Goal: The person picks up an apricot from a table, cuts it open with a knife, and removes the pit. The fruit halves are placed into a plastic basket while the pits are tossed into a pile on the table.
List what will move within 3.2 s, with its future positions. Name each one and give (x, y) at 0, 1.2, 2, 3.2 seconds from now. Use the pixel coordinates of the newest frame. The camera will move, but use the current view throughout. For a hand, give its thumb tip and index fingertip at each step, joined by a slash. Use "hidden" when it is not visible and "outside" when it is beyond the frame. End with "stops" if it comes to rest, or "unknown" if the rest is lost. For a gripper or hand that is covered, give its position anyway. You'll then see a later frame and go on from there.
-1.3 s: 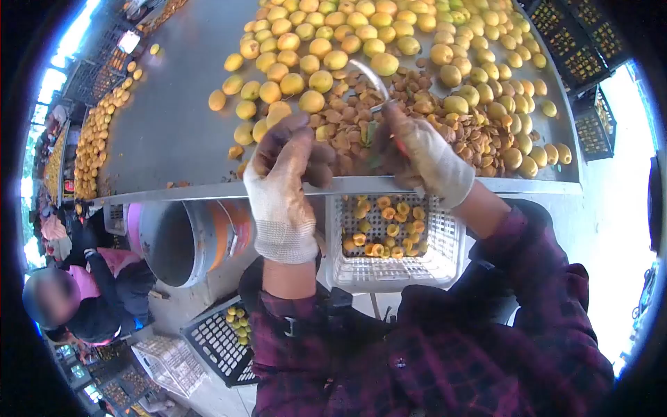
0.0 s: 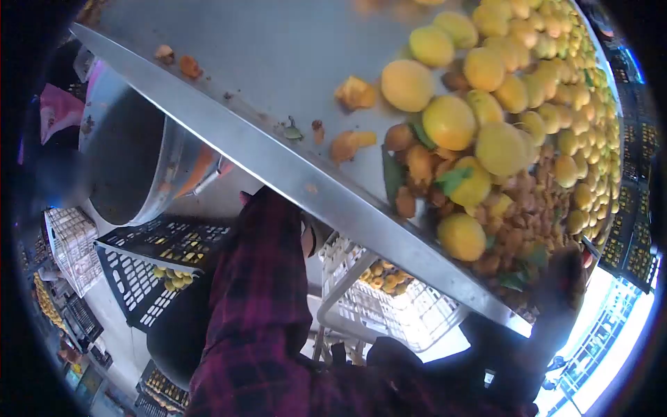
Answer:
curved knife with red handle: (590, 248) (588, 339) (559, 338) (572, 317)
yellow-green apricot: hidden (566, 363) (581, 325) (590, 316)
left hand: (312, 125)/(306, 119) (572, 376)/(582, 334) (556, 347)/(604, 298) (592, 332)/(599, 287)
right hand: (565, 261)/(559, 258) (546, 381)/(569, 341) (552, 359)/(549, 340) (567, 342)/(542, 324)

